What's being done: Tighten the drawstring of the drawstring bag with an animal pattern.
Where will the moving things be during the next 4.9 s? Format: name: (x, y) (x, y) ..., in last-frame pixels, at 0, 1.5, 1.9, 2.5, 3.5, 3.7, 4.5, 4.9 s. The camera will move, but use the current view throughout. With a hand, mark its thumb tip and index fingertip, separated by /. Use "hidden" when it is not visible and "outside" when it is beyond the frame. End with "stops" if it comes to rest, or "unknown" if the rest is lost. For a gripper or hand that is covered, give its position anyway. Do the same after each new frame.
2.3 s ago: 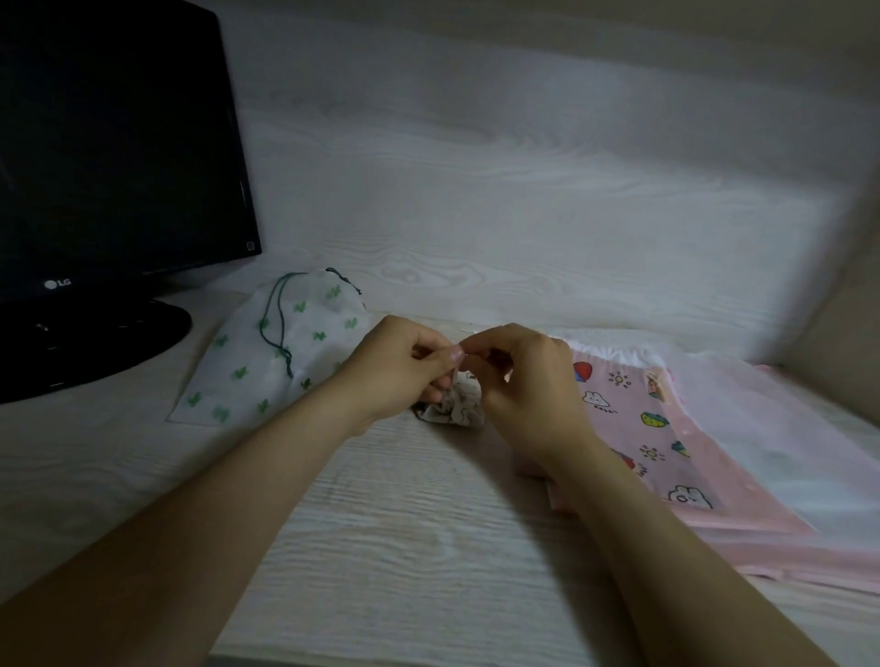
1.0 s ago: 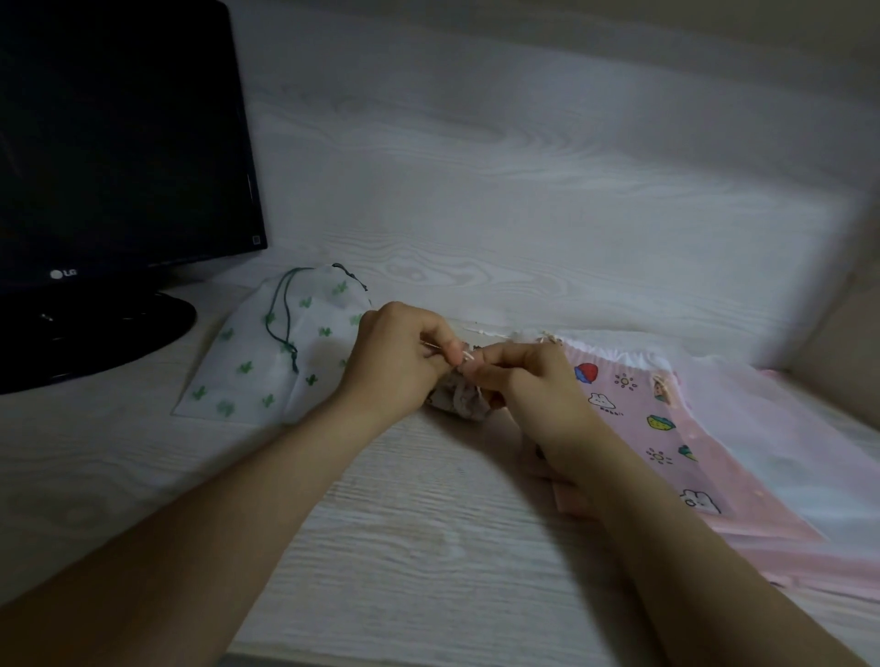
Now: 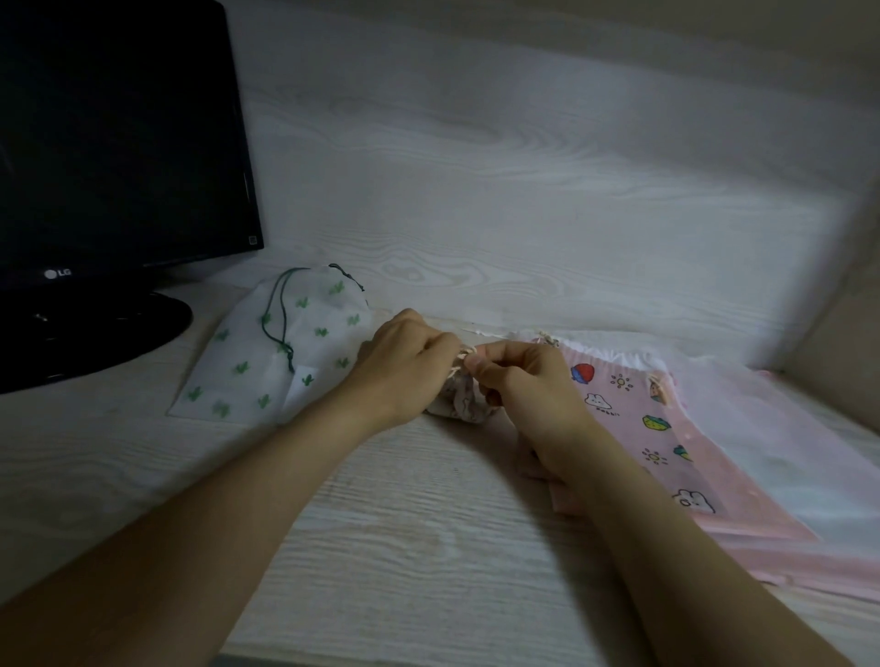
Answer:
white animal-pattern drawstring bag: (459, 389) (449, 381) (450, 379) (451, 377) (474, 358) (460, 340) (341, 348) (294, 314)
left hand: (450, 336)/(429, 376) (415, 320)/(411, 342) (416, 324)/(416, 333) (409, 317)/(384, 366) (427, 317)/(422, 339) (427, 281)/(429, 299) (304, 289)/(288, 288) (330, 321)/(299, 296)
right hand: (473, 361)/(467, 370) (479, 359)/(474, 352) (488, 365)/(491, 376) (507, 363)/(494, 368) (514, 309)/(529, 277) (518, 314)/(561, 285) (402, 280)/(395, 312) (348, 348)/(336, 341)

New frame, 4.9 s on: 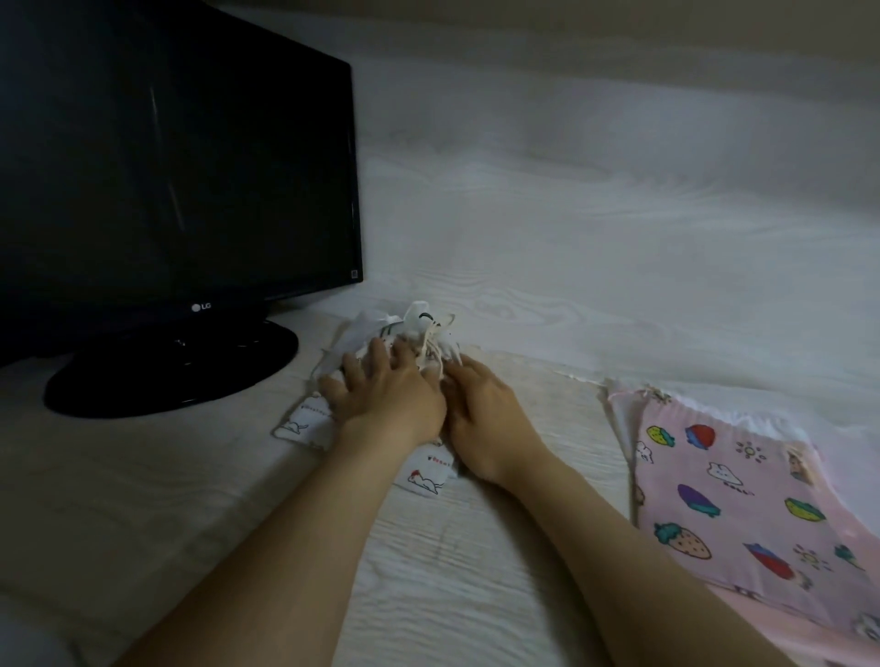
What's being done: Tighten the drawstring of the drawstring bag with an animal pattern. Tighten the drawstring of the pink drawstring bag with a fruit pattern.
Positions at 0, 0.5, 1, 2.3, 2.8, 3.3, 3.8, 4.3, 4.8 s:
white animal-pattern drawstring bag: (406, 360) (359, 393) (406, 402) stops
pink fruit-pattern drawstring bag: (737, 507) (737, 507) (761, 513) (568, 391) (585, 404) (563, 406) (560, 396) (557, 389) (570, 386)
left hand: (430, 362)/(398, 333) (451, 385)/(443, 343) (591, 453)/(579, 453) (524, 351)/(518, 348) (571, 448)/(550, 447) (553, 460)/(546, 440) (547, 452)/(504, 443) (510, 402)/(481, 416) (524, 380)/(509, 389)
right hand: (448, 392)/(434, 382) (506, 382)/(503, 361) (640, 454)/(641, 423) (624, 408)/(632, 414) (640, 372)/(626, 347) (606, 409)/(622, 389) (612, 415)/(598, 429) (637, 382)/(619, 390) (671, 378)/(652, 387)

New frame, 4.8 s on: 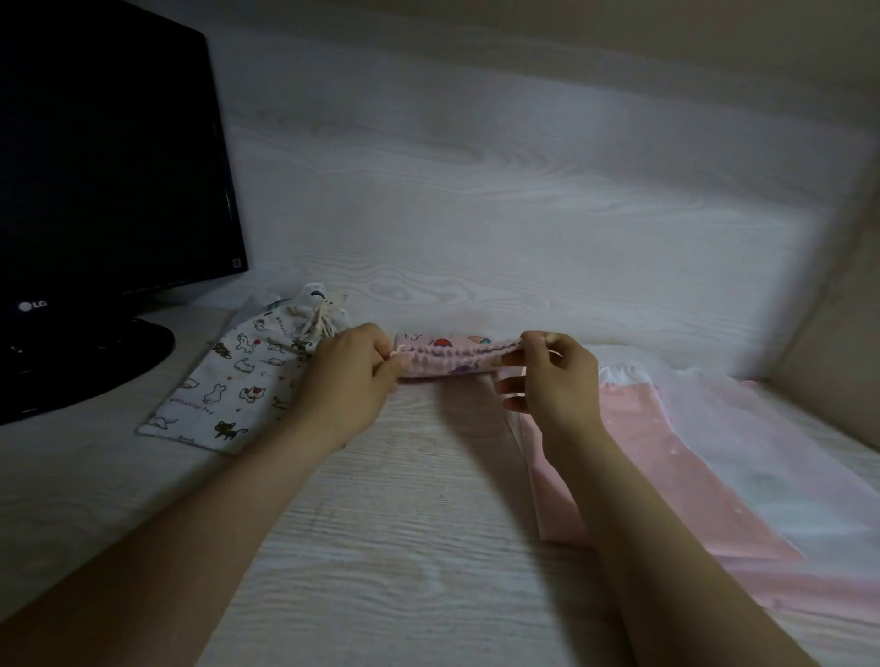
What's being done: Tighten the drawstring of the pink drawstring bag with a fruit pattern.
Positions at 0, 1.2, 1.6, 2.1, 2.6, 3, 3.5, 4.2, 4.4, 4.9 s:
pink fruit-pattern drawstring bag: (451, 356) (459, 358) (443, 355) (439, 366) (441, 369) (440, 371) (438, 367) (450, 370) (454, 367) (443, 390)
left hand: (406, 354)/(391, 364) (357, 324)/(375, 322) (350, 322)/(355, 316) (322, 319)/(335, 316) (385, 352)/(396, 349) (399, 396)/(406, 395) (427, 397)/(412, 410) (407, 358)/(428, 343) (439, 370)/(455, 338) (444, 412)/(446, 334)
right hand: (533, 340)/(519, 350) (551, 359)/(528, 346) (543, 365)/(525, 342) (562, 369)/(565, 347) (507, 386)/(488, 365) (465, 394)/(472, 379) (457, 404)/(452, 380) (480, 410)/(471, 404) (456, 417)/(453, 407) (467, 367)/(456, 362)

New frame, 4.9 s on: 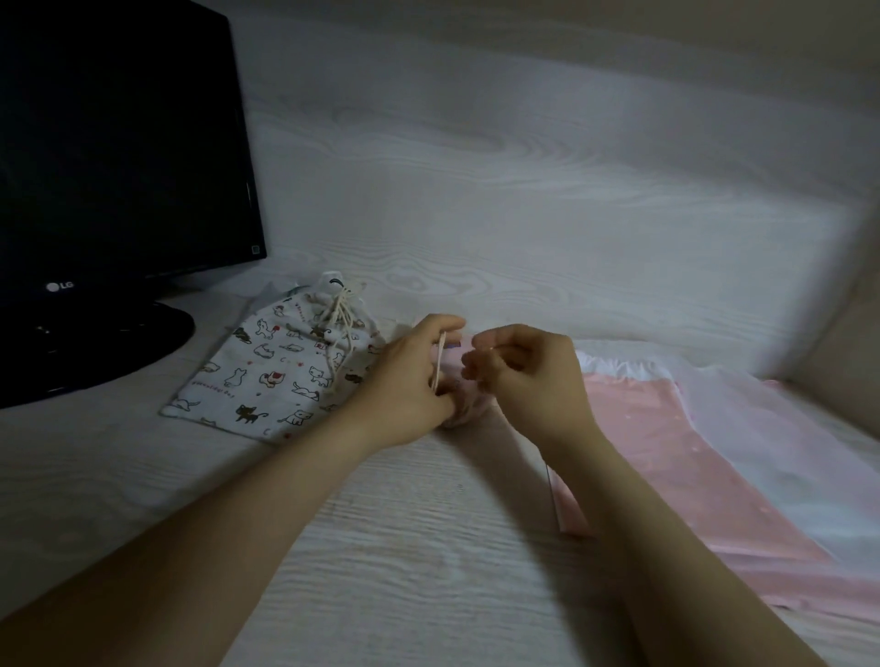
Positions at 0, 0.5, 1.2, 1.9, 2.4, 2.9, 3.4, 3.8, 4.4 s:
pink fruit-pattern drawstring bag: (462, 380) (471, 389) (469, 389) (443, 396) (456, 363) (461, 353) (454, 360) (438, 361) (446, 362)
left hand: (463, 402)/(466, 324) (465, 393)/(465, 325) (465, 388)/(475, 388) (456, 361)/(463, 374) (454, 395)/(445, 374) (467, 365)/(461, 376) (442, 335)/(452, 399) (387, 331)/(405, 327) (409, 321)/(420, 323)
right hand: (488, 357)/(476, 352) (481, 368)/(475, 377) (492, 350)/(471, 336) (448, 385)/(451, 363) (475, 371)/(468, 385) (482, 358)/(469, 370) (476, 354)/(469, 375) (496, 363)/(470, 355) (524, 315)/(514, 352)

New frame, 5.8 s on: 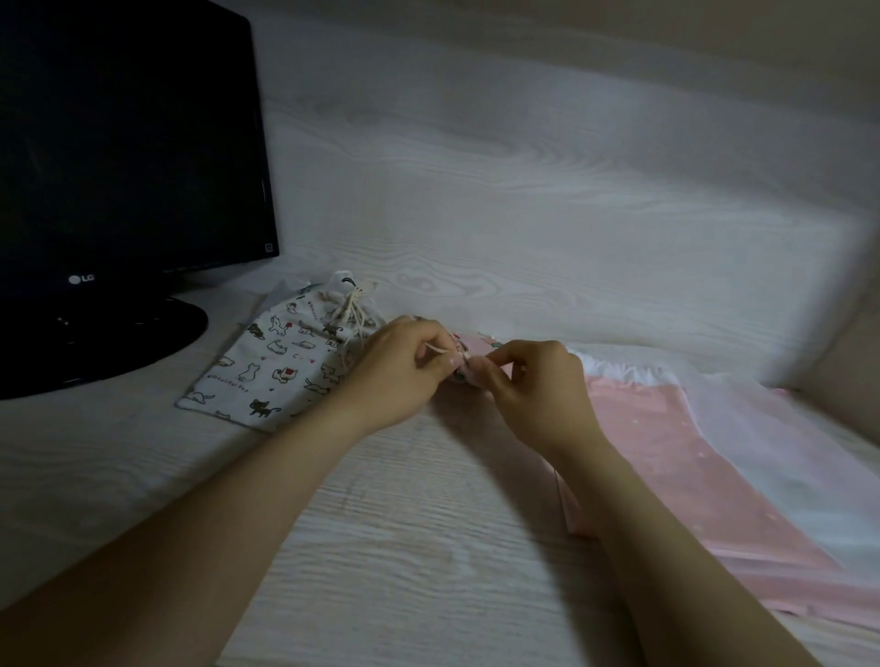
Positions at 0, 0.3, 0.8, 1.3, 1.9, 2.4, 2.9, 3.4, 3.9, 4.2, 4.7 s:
pink fruit-pattern drawstring bag: (470, 355) (465, 357) (462, 366) (465, 369) (463, 391) (462, 389) (465, 386) (475, 385) (460, 392) (462, 386) (465, 387)
left hand: (455, 357)/(455, 363) (447, 354)/(452, 361) (438, 338)/(431, 360) (439, 344)/(443, 360) (456, 356)/(453, 377) (457, 382)/(463, 386) (460, 386)/(460, 400) (472, 392)/(476, 400) (462, 368)/(470, 373) (469, 365)/(475, 371) (466, 368)/(472, 378)
right hand: (474, 358)/(481, 374) (479, 353)/(490, 375) (470, 360)/(493, 396) (462, 367)/(476, 395) (470, 366)/(470, 375) (477, 382)/(473, 393) (478, 383)/(488, 418) (507, 328)/(490, 335) (463, 391)/(462, 371) (468, 377)/(475, 356) (481, 376)/(464, 374)

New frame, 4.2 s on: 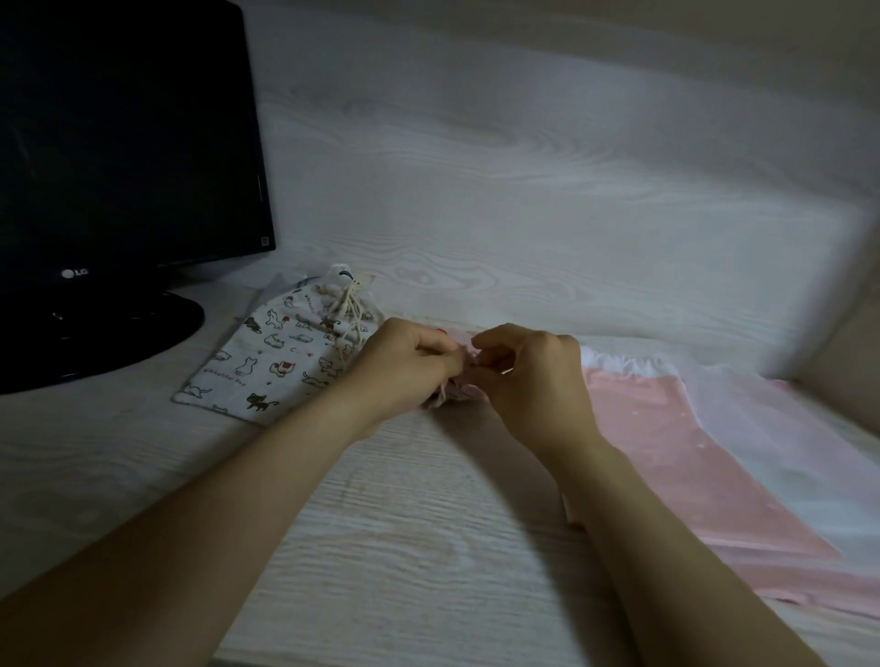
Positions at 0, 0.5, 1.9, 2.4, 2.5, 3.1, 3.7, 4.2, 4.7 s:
pink fruit-pattern drawstring bag: (461, 378) (464, 379) (464, 380) (456, 378) (454, 378) (470, 381) (467, 359) (467, 352) (461, 372)
left hand: (468, 357)/(474, 363) (465, 360)/(471, 371) (465, 393)/(469, 371) (455, 370)/(453, 357) (447, 372)/(451, 356) (467, 374)/(463, 361) (457, 374)/(443, 378) (464, 364)/(444, 383) (452, 340)/(432, 369)
right hand: (466, 370)/(473, 349) (480, 369)/(462, 366) (479, 380)/(462, 383) (470, 373)/(477, 395) (467, 372)/(479, 400) (480, 379)/(463, 392) (469, 377)/(464, 399) (467, 373)/(458, 385) (479, 367)/(467, 378)

